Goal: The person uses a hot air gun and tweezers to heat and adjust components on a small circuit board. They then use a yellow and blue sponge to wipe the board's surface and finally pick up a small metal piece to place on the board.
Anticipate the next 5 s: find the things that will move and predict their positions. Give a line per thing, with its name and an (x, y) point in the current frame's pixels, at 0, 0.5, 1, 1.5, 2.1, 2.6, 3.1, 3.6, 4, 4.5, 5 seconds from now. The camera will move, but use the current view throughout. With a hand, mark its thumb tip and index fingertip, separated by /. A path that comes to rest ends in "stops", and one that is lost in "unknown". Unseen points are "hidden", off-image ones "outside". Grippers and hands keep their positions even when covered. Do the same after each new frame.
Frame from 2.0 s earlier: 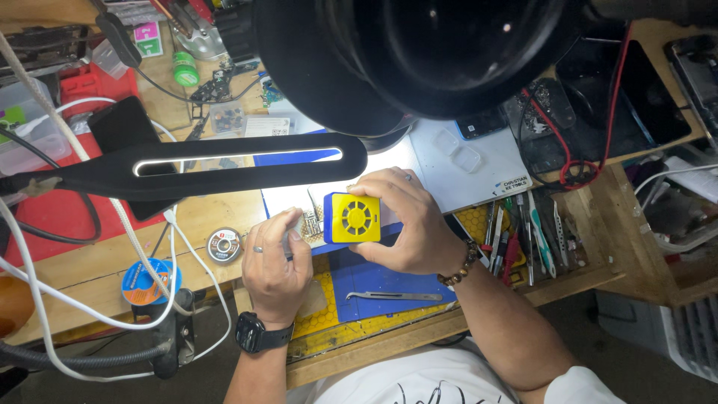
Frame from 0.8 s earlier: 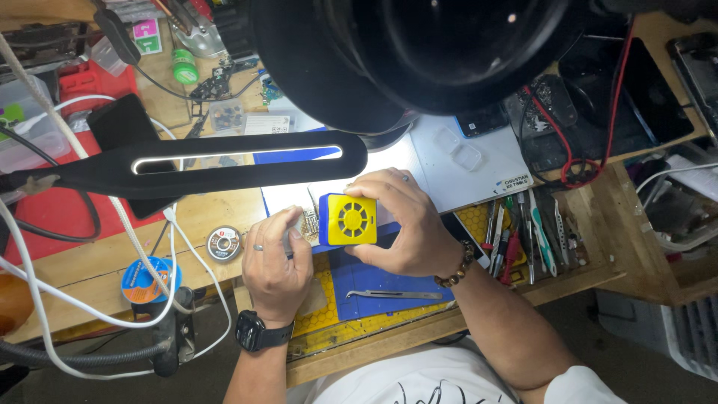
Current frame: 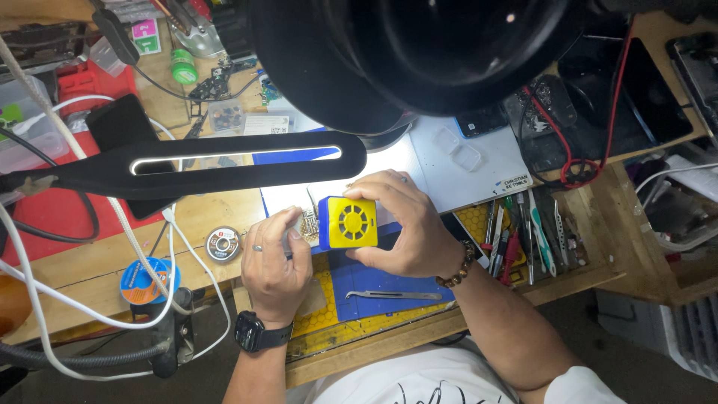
yellow and blue mini fan: (349, 222) (348, 222) (345, 224) (350, 223) (352, 217) (350, 219) (352, 218) (358, 222) (366, 206) (369, 203) (327, 218)
right hand: (354, 249)/(351, 194) (353, 249)/(350, 194) (351, 250)/(348, 196) (355, 249)/(351, 195) (356, 246)/(354, 192) (354, 247)/(352, 193) (357, 247)/(354, 193) (365, 245)/(359, 192) (371, 233)/(370, 182) (374, 231)/(373, 179) (338, 245)/(332, 197)

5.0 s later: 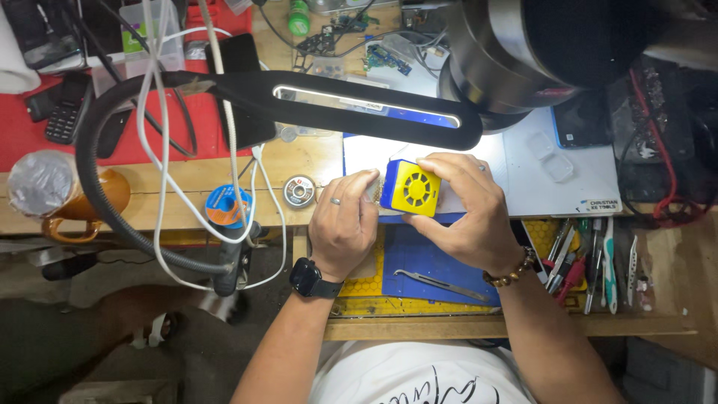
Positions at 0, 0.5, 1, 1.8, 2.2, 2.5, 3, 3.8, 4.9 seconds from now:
yellow and blue mini fan: (412, 187) (412, 190) (413, 183) (430, 185) (431, 188) (429, 189) (450, 183) (418, 193) (416, 193)
right hand: (412, 217)/(425, 167) (411, 218)/(421, 168) (412, 214)/(423, 163) (426, 214)/(441, 166) (428, 217)/(440, 168) (426, 217)/(442, 167) (445, 213)/(459, 161) (419, 219)/(432, 169) (418, 217)/(434, 167)

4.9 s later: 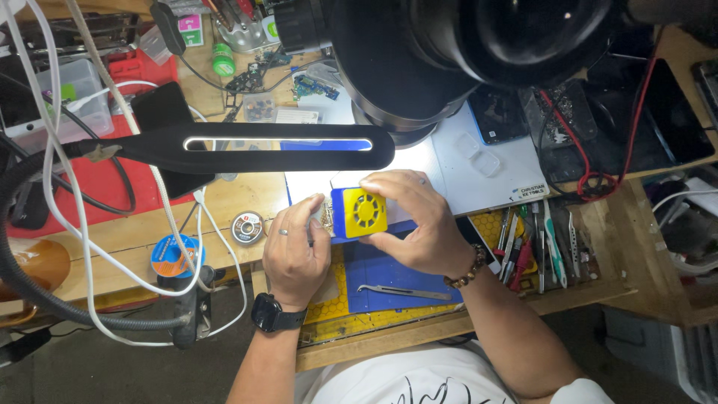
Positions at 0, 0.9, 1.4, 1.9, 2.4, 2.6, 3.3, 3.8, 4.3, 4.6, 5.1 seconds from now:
yellow and blue mini fan: (360, 212) (362, 211) (365, 205) (374, 198) (356, 210) (357, 211) (358, 214) (336, 219) (324, 230) (320, 232) (319, 236)
left hand: (314, 217)/(316, 196) (315, 217)/(317, 196) (314, 217)/(317, 196) (314, 218)/(315, 196) (315, 221)/(316, 199) (315, 222)/(315, 200) (357, 244)/(318, 193) (340, 250)/(315, 197) (327, 258)/(309, 206) (327, 260)/(300, 210) (329, 262)/(300, 215)
right hand: (368, 234)/(371, 185) (372, 234)/(371, 185) (372, 234)/(372, 184) (379, 230)/(382, 176) (363, 236)/(366, 184) (361, 237)/(365, 186) (369, 234)/(364, 186) (351, 243)/(361, 189) (343, 259)/(349, 207) (335, 260)/(349, 222) (334, 263)/(332, 219)

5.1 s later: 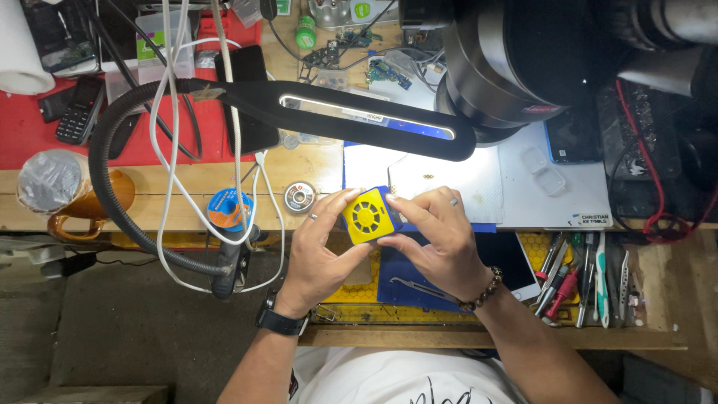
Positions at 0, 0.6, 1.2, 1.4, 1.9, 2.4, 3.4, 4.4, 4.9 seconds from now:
yellow and blue mini fan: (370, 215) (363, 201) (414, 208) (427, 207) (387, 213) (386, 213) (342, 177) (319, 157) (310, 152)
left hand: (374, 243)/(357, 191) (371, 226)/(342, 180) (417, 235)/(399, 184) (424, 235)/(413, 184) (391, 244)/(372, 192) (392, 244)/(371, 192) (356, 199)/(321, 154) (326, 179)/(316, 133) (393, 261)/(400, 244)
right hand: (380, 244)/(391, 200) (382, 240)/(403, 182) (463, 188)/(468, 159) (464, 189)/(463, 163) (402, 249)/(416, 192) (398, 241)/(409, 193) (398, 225)/(423, 179) (402, 218)/(421, 178) (434, 196)/(429, 183)

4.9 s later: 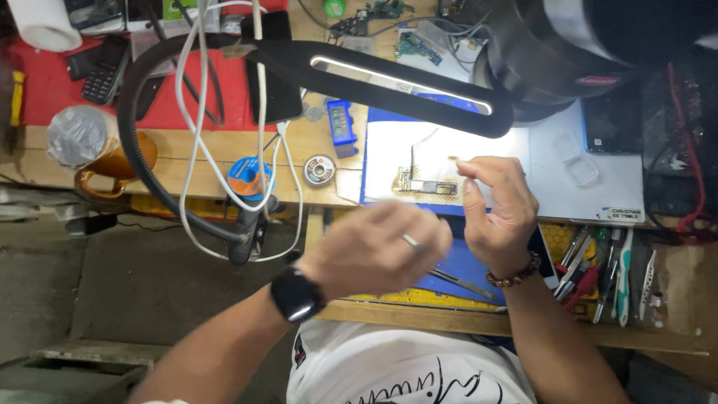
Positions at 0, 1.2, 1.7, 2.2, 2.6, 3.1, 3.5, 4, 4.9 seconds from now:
left hand: (419, 243)/(429, 226) (492, 311)/(480, 298) (491, 312)/(480, 299) (458, 271)/(460, 264) (398, 201)/(397, 171) (405, 199)/(405, 160) stops
right hand: (467, 180)/(464, 166) (475, 168)/(473, 167) (475, 168)/(472, 167) (476, 169)/(477, 162) (470, 190)/(473, 175) (456, 204)/(459, 179) (455, 201)/(456, 180) (453, 199)/(456, 180) (451, 201)/(451, 177)

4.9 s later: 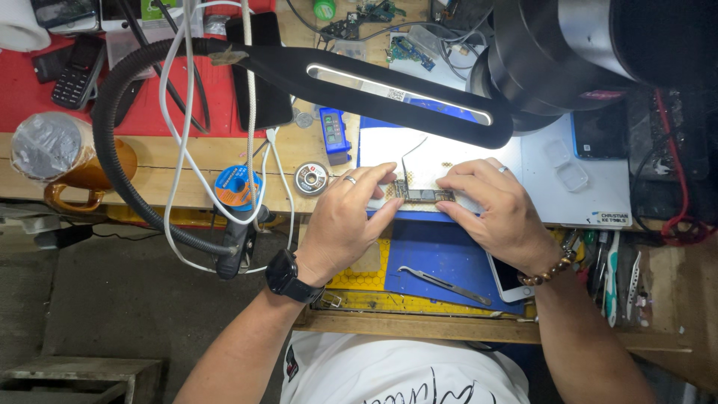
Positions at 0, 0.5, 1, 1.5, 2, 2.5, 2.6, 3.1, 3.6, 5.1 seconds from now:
left hand: (397, 204)/(392, 166) (402, 200)/(393, 165) (407, 198)/(396, 158) (415, 196)/(407, 162) (422, 201)/(413, 167) (427, 204)/(418, 169) (426, 204)/(418, 168) (429, 207)/(421, 172) (429, 207)/(422, 171) (397, 174)/(402, 161)
right hand: (439, 208)/(439, 184) (437, 205)/(439, 183) (437, 208)/(436, 186) (443, 208)/(441, 185) (437, 210)/(435, 185) (435, 210)/(431, 187) (436, 210)/(432, 188) (437, 209)/(433, 188) (437, 210)/(432, 189) (455, 193)/(439, 194)

